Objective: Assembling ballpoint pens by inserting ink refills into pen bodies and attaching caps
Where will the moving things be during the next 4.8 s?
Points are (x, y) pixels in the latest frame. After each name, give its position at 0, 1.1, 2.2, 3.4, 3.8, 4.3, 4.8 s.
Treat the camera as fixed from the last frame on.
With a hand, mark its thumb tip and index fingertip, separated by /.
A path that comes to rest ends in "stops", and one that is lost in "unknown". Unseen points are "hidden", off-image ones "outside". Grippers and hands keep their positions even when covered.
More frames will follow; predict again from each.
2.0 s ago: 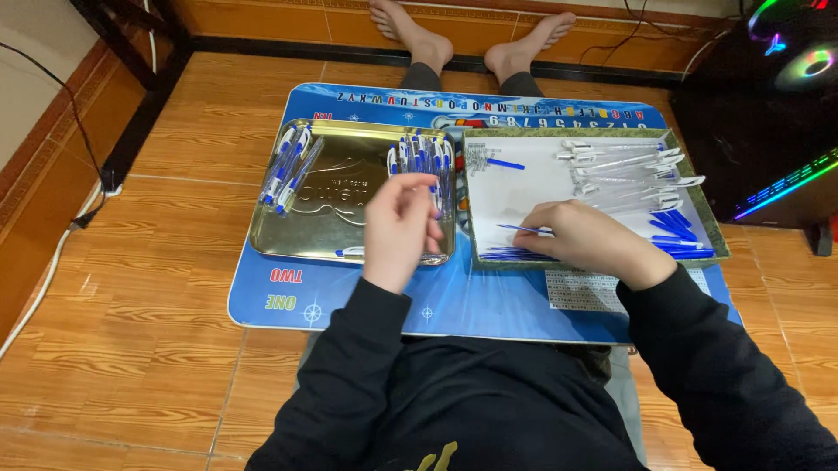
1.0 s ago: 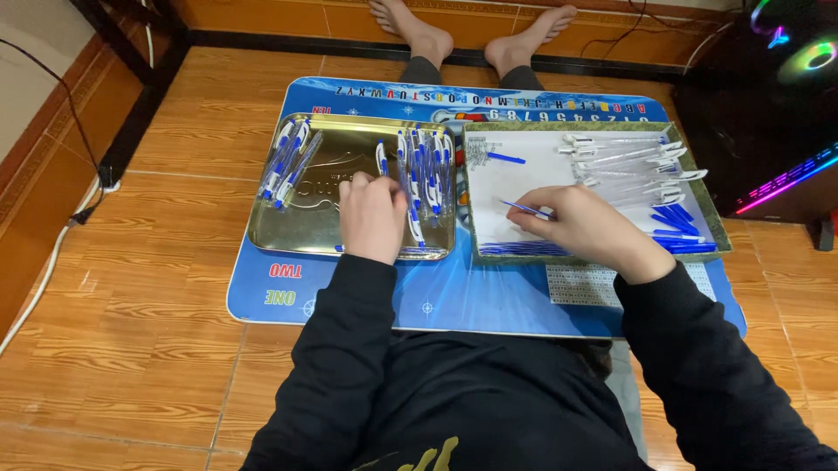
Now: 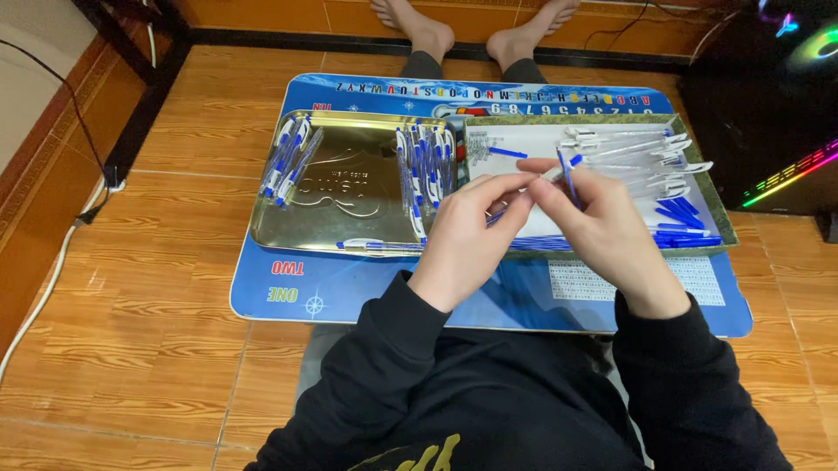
blue ink refill: (568, 177) (567, 183) (593, 165) (727, 227) (718, 225) (589, 250) (689, 201)
clear pen with white clip: (530, 190) (503, 195) (498, 184) (518, 213) (524, 217) (518, 235) (605, 200)
blue pen plunger: (575, 161) (472, 134) (508, 131) (671, 228) (666, 230) (668, 228) hidden
left hand: (528, 195)/(540, 178) (490, 170)/(504, 168) (509, 180)/(500, 160) (523, 197)/(547, 213) (539, 220)/(541, 209) (536, 209)/(542, 191) (540, 223)/(547, 221)
right hand: (536, 180)/(528, 188) (540, 173)/(512, 169) (591, 149)/(564, 179) (687, 228)/(681, 220) (680, 232)/(677, 235) (561, 248)/(542, 252) (611, 206)/(604, 186)

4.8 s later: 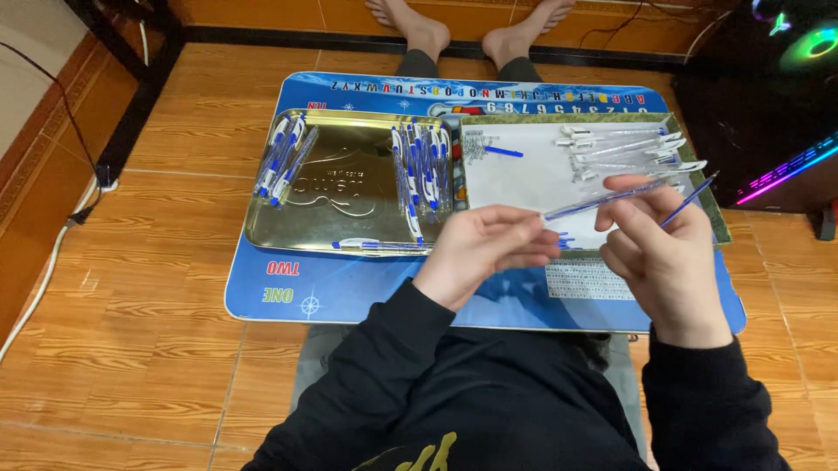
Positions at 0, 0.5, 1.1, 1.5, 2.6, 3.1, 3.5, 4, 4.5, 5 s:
blue ink refill: (686, 201) (806, 114) (643, 153) (650, 150) (507, 122) (530, 163) (557, 188) (536, 222) (552, 203) (570, 189)
clear pen with white clip: (602, 200) (720, 116) (629, 163) hidden hidden hidden hidden hidden hidden hidden
clear pen with white clip: hidden hidden hidden hidden hidden hidden hidden (399, 163) (402, 165) (380, 167)
blue ink refill: (576, 208) (553, 205) (513, 192) (531, 194) (536, 201) (494, 175) (542, 214) (523, 242) hidden hidden
left hand: (537, 224)/(544, 221) (527, 225)/(544, 223) (507, 206)/(520, 207) (521, 214)/(528, 216) (523, 221)/(529, 220) (493, 197)/(503, 201) (491, 200)/(505, 203) (455, 187)/(469, 186) (417, 185)/(412, 178) (389, 173)/(378, 146)
right hand: (608, 206)/(601, 187) (726, 108)/(717, 101) (638, 163)/(639, 150) (616, 155)/(606, 176) (479, 141)/(478, 150) (501, 184)/(483, 176) (533, 214)/(529, 205) (521, 240)/(520, 237) (529, 217)/(521, 228) (540, 200)/(528, 215)

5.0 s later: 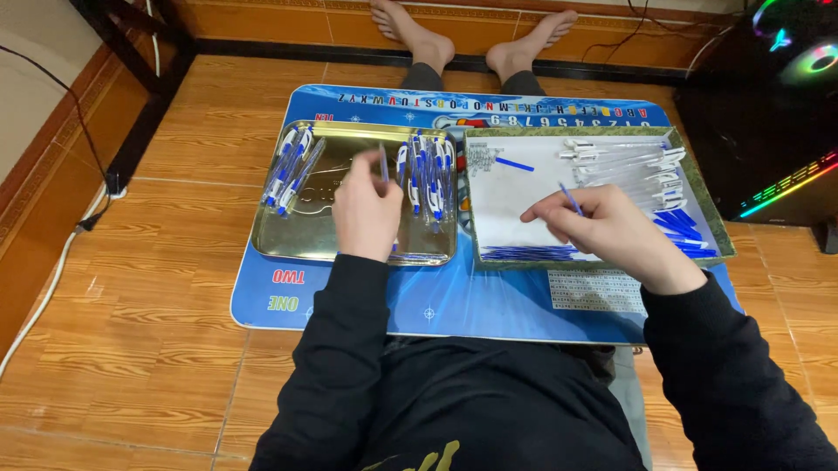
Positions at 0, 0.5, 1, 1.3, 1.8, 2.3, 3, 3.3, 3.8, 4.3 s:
blue ink refill: (571, 200) (616, 181) (596, 192) (588, 164) (575, 213) (571, 216) (574, 215) (571, 214) (599, 186) (671, 162)
clear pen with white clip: (385, 177) (513, 200) (536, 208) (525, 223) (504, 211) (501, 209) (499, 208) (497, 206) (513, 215) (541, 222)
blue pen plunger: hidden hidden (572, 175) (544, 172) (483, 150) (473, 148) (477, 148) (479, 145) (517, 160) (599, 185)
left hand: (394, 183)/(383, 156) (503, 190)/(505, 189) (540, 225)/(542, 209) (530, 221)/(534, 210) (501, 196)/(513, 197) (493, 194)/(501, 188) (496, 197)/(502, 189) (498, 198)/(496, 184) (521, 215)/(517, 202) (539, 227)/(548, 218)
right hand: (541, 211)/(530, 225) (552, 195)/(535, 187) (535, 202)/(525, 200) (568, 172)/(536, 170) (552, 201)/(529, 211) (542, 202)/(518, 203) (540, 201)/(518, 201) (542, 196)/(513, 198) (600, 169)/(564, 180) (625, 163)/(615, 173)

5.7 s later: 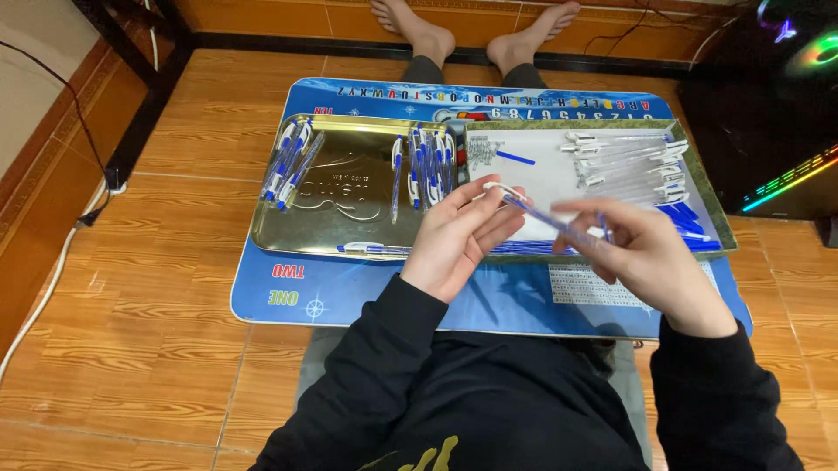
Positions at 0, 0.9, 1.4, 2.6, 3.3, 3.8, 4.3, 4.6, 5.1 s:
blue ink refill: (602, 229) (808, 133) (669, 150) (499, 133) (532, 200) (522, 226) (523, 224) (536, 208) (567, 190)
clear pen with white clip: (547, 218) (756, 148) (636, 167) hidden hidden hidden hidden hidden hidden
clear pen with white clip: (395, 179) (395, 179) (395, 179) (395, 179) (395, 179) (395, 179) (395, 179) (402, 173) (377, 160)
blue ink refill: hidden (554, 185) (536, 178) (509, 169) (534, 223) (517, 248) hidden hidden hidden
left hand: (498, 195)/(499, 182) (502, 213)/(515, 208) (490, 204)/(498, 201) (488, 207)/(490, 207) (465, 203)/(466, 193) (354, 181)/(356, 170) (413, 194)/(397, 174) (418, 187)/(416, 179) (382, 173)/(377, 153)
right hand: (566, 233)/(551, 218) (762, 134)/(786, 116) (664, 157)/(663, 177) (490, 156)/(496, 172) (517, 206)/(523, 199) (513, 240)/(510, 236) (516, 231)/(512, 236) (522, 214)/(521, 231) (548, 198)/(546, 231)

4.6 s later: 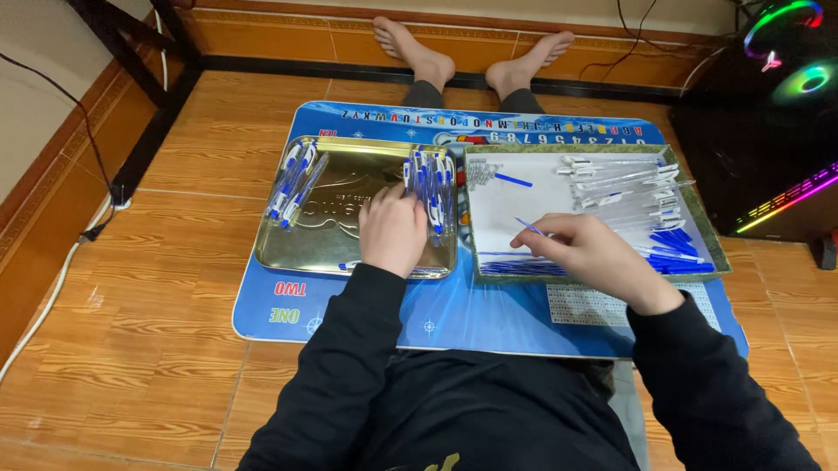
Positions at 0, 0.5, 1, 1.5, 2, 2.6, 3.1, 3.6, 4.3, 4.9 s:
blue ink refill: (534, 229) (564, 212) (606, 195) (585, 204) (584, 214) (593, 194) (682, 168) (713, 256) (672, 254) (698, 186)
clear pen with white clip: (405, 194) (380, 181) (498, 183) (520, 195) (517, 226) (542, 226) (496, 228) (484, 224) (504, 254) (647, 173)
blue pen plunger: hidden hidden (524, 151) (480, 137) (503, 168) (577, 202) (642, 173) (674, 255) hidden hidden
left hand: (420, 207)/(417, 199) (385, 193)/(381, 174) (491, 181)/(501, 189) (510, 172)/(502, 164) (523, 206)/(510, 187) (550, 231)/(547, 216) (513, 224)/(518, 222) (487, 214)/(493, 209) (490, 219)/(492, 189) (526, 246)/(536, 250)
right hand: (521, 235)/(520, 251) (546, 219)/(544, 250) (587, 185)/(552, 186) (570, 197)/(541, 181) (576, 204)/(544, 206) (576, 207)/(545, 192) (650, 172)/(632, 171) (693, 266)/(681, 257) (644, 252)/(630, 256) (625, 185)/(609, 177)

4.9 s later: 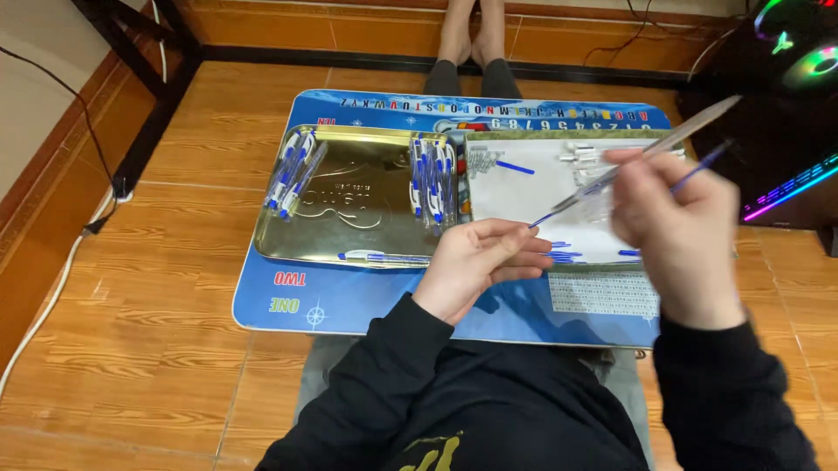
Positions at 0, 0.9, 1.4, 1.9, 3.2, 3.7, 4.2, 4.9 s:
blue ink refill: (700, 166) (659, 163) (655, 163) (647, 172) (548, 218) (513, 176) (485, 157) (563, 160)
clear pen with white clip: (648, 153) (630, 182) (628, 181) (623, 183) hidden hidden hidden hidden
blue ink refill: (550, 215) (556, 196) (554, 198) (542, 191) (536, 185) (526, 179) (525, 175) (513, 163)
left hand: (526, 231)/(536, 236) (511, 230)/(526, 233) (512, 232)/(524, 234) (509, 230)/(518, 229) (507, 228)/(516, 228) (499, 221)/(511, 221) (497, 221)/(509, 221) (489, 212)/(493, 208)
right hand: (625, 167)/(609, 159) (644, 182)/(648, 181) (645, 184)/(643, 173) (626, 185)/(612, 180) (529, 229)/(516, 226) (495, 203)/(493, 200) (473, 178)/(467, 173) (521, 182)/(514, 165)

